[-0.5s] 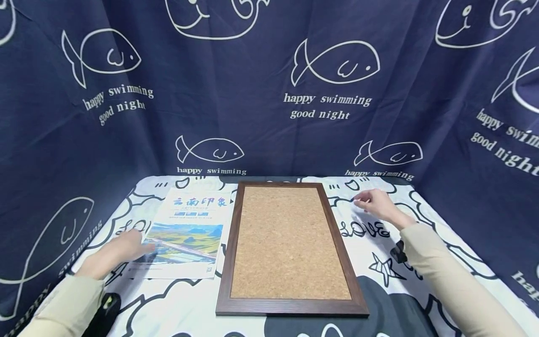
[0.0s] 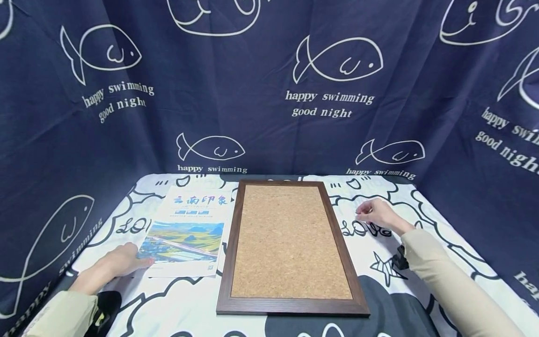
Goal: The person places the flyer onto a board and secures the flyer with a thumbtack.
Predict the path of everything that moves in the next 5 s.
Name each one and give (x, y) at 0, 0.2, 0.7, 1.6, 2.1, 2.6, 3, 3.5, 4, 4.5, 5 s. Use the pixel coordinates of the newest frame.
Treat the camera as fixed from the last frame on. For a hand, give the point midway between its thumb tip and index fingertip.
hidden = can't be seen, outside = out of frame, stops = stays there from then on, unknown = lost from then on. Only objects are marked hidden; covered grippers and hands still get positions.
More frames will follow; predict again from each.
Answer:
white flyer with landscape picture: (186, 227) (186, 227) (186, 227) (187, 217) (189, 206) (217, 204) (240, 204) (265, 213) (275, 222) (282, 229) (286, 230)
left hand: (145, 260) (146, 259) (143, 251) (141, 235) (145, 230) (176, 225) (202, 225) (229, 230) (242, 235) (251, 238) (256, 246)

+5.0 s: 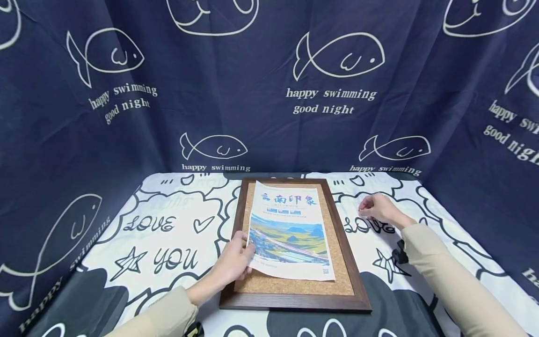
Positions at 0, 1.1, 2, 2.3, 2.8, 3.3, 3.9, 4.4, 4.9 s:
small thumbtack: hidden (301, 180) (286, 185) stops
left hand: (257, 243) (270, 250) unknown
right hand: (366, 213) (308, 180) (292, 187) (292, 188) (292, 188) (291, 189) (291, 190) (292, 189) (295, 186)

